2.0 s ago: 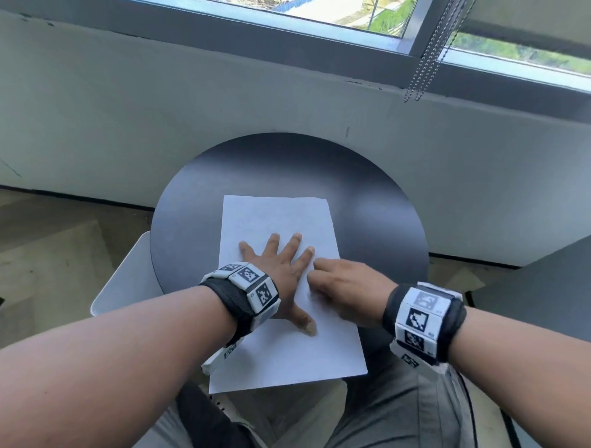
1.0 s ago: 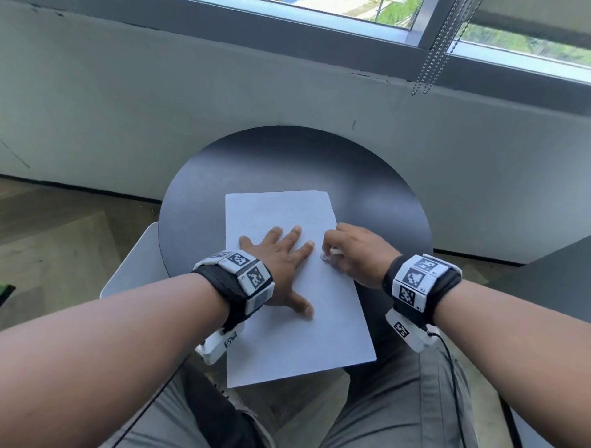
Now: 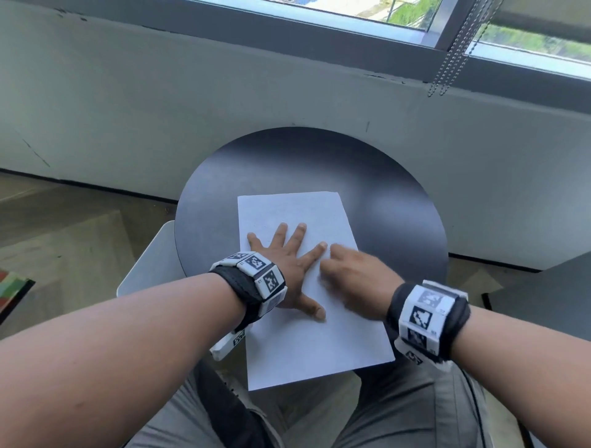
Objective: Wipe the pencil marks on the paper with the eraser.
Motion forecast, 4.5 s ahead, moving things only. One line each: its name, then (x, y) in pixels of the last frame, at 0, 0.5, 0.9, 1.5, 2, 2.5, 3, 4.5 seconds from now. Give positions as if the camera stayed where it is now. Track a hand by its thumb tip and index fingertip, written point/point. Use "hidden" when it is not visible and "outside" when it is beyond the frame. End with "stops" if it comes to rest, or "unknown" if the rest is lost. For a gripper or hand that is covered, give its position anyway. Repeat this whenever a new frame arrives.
small white eraser: (329, 273) (323, 282) (319, 279) (317, 263) (323, 283) (342, 258) (307, 296) (315, 257)
left hand: (328, 316)/(322, 239) (328, 317)/(321, 237) (328, 316)/(319, 237) (328, 316)/(314, 235) (329, 316)/(317, 236) (324, 319)/(315, 238) (304, 325)/(300, 243) (305, 323)/(300, 242)
right hand: (328, 281)/(327, 275) (330, 289)/(334, 283) (323, 282)/(326, 278) (317, 264)/(323, 262) (331, 291)/(329, 285) (342, 255)/(350, 254) (320, 304)/(320, 297) (313, 259)/(319, 255)

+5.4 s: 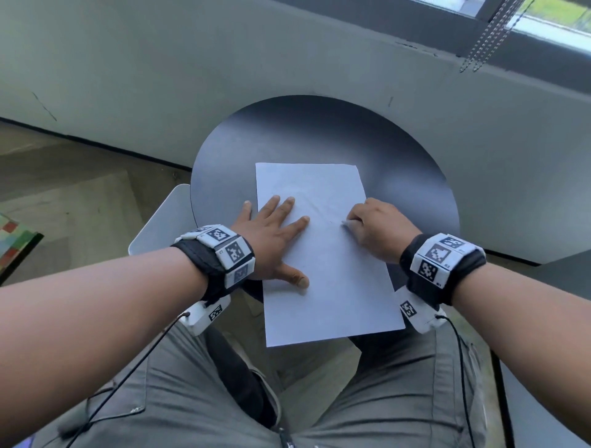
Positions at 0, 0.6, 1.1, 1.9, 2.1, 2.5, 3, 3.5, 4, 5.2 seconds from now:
small white eraser: (347, 223) hidden hidden hidden hidden hidden (307, 255) (308, 238) (316, 226) (302, 247)
left hand: (310, 284)/(306, 213) (318, 285)/(306, 213) (320, 286)/(307, 214) (320, 285)/(307, 213) (321, 287)/(309, 214) (305, 283)/(302, 212) stops
right hand: (349, 222)/(351, 226) (322, 240)/(329, 239) (323, 225)/(330, 224) (324, 216)/(336, 216) (324, 230)/(337, 228) (326, 238)/(338, 236) (307, 254)/(316, 251) (311, 238)/(317, 234) (317, 223)/(325, 220) (308, 250)/(306, 244)

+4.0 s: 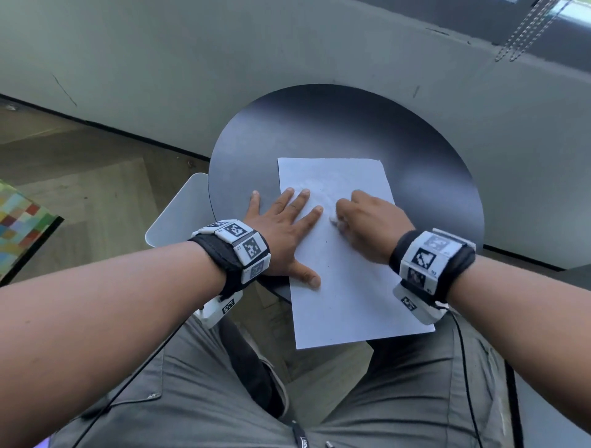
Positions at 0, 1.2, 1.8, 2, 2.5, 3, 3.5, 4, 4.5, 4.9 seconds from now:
small white eraser: (335, 221) (320, 241) (353, 211) (327, 239) (294, 244) (318, 213) (299, 242) (322, 218) (307, 243) (306, 251)
left hand: (323, 280)/(317, 204) (324, 280)/(314, 202) (311, 275)/(299, 202) (311, 275)/(298, 201) (309, 275)/(299, 201) (310, 274)/(300, 200) (311, 275)/(302, 201) (311, 278)/(308, 202) stops
right hand: (337, 218)/(344, 215) (326, 246)/(324, 239) (351, 213)/(359, 214) (331, 238)/(335, 235) (306, 249)/(301, 240) (326, 209)/(327, 205) (318, 251)/(311, 244) (334, 217)/(333, 213) (319, 245)/(318, 239) (325, 257)/(317, 248)

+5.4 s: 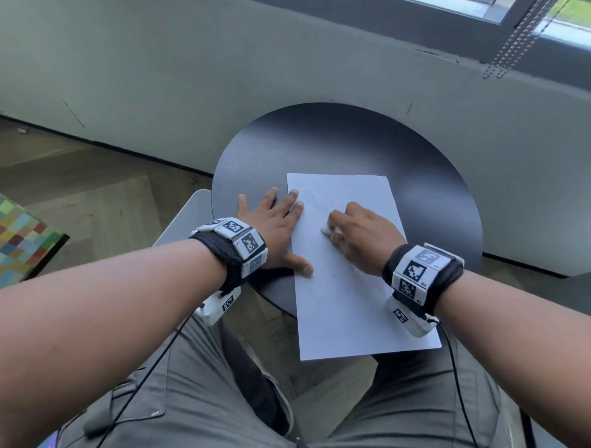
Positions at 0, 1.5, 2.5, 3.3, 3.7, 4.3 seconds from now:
white sheet of paper: (351, 257) (353, 266) (352, 266) (352, 268) stops
small white eraser: (327, 231) (309, 244) (327, 235) (329, 241) (352, 221) (326, 243)
left hand: (318, 269)/(299, 202) (315, 280)/(305, 208) (313, 284)/(319, 211) (312, 286)/(326, 214) (320, 284)/(322, 215) (321, 286)/(320, 212)
right hand: (332, 232)/(335, 229) (320, 246)/(318, 242) (332, 236)/(333, 231) (335, 243)/(331, 237) (351, 219)/(358, 218) (328, 241)/(332, 234)

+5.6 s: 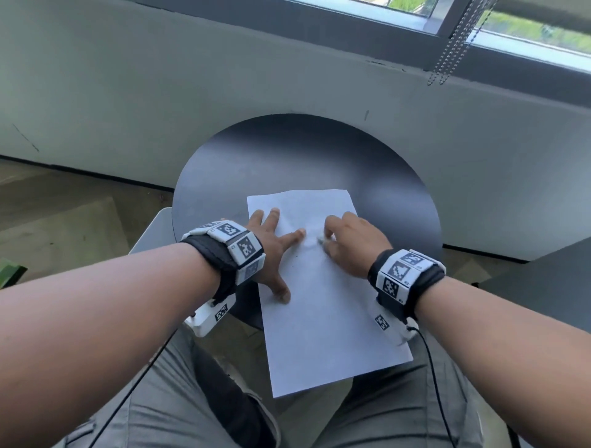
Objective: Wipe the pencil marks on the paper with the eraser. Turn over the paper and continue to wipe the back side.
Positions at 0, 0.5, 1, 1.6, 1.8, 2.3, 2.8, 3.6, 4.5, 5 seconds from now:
white sheet of paper: (319, 279) (311, 277) (260, 271) (251, 263) (265, 198) (291, 126) (298, 135) (287, 256) (293, 268) (293, 267)
small white eraser: (322, 240) (348, 240) (384, 234) (384, 234) (384, 234) (384, 234) (384, 234) (382, 228) (280, 276) (314, 231)
left hand: (291, 299)/(303, 227) (296, 300)/(296, 228) (230, 261)/(192, 197) (188, 254)/(182, 254) (206, 194)/(191, 195) (229, 135)/(214, 144) (231, 153)/(229, 152) (271, 263)/(269, 215) (281, 308)/(284, 226) (278, 310)/(292, 226)
right hand: (322, 239)/(329, 238) (347, 236)/(356, 237) (334, 258)/(332, 250) (313, 268)/(310, 247) (333, 193)/(338, 184) (350, 140)/(346, 146) (354, 164)/(358, 175) (379, 235)/(379, 226) (279, 272)/(284, 269) (311, 228)/(315, 225)

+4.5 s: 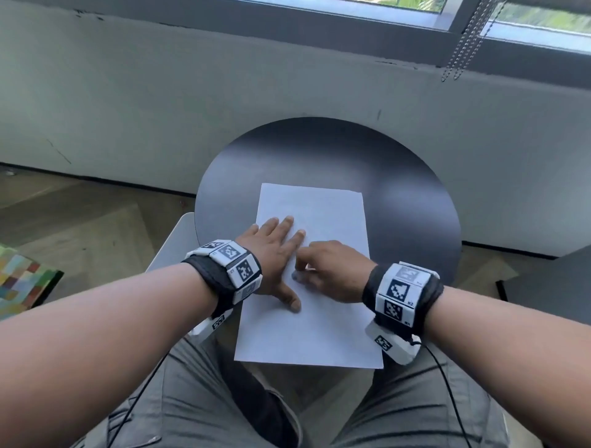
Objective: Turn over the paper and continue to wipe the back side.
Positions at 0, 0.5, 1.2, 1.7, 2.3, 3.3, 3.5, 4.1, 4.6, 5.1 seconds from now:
white sheet of paper: (310, 268) (310, 267) (310, 267) (295, 280) stops
small white eraser: (298, 275) (330, 231) (329, 237) (339, 235) (321, 251) (328, 241) (331, 236) (326, 270) (339, 239) (339, 234)
left hand: (300, 307)/(301, 227) (297, 309)/(309, 226) (298, 309)/(316, 226) (331, 272)/(311, 226) (318, 289)/(317, 220) (318, 290)/(319, 219) (318, 291)/(323, 221) (318, 291)/(329, 221) stops
right hand: (297, 272)/(302, 269) (327, 229)/(331, 226) (326, 236)/(328, 234) (333, 233)/(339, 230) (322, 248)/(322, 245) (326, 239)/(330, 237) (327, 237)/(331, 233) (327, 268)/(327, 263) (337, 237)/(340, 235) (336, 234)/(341, 232)

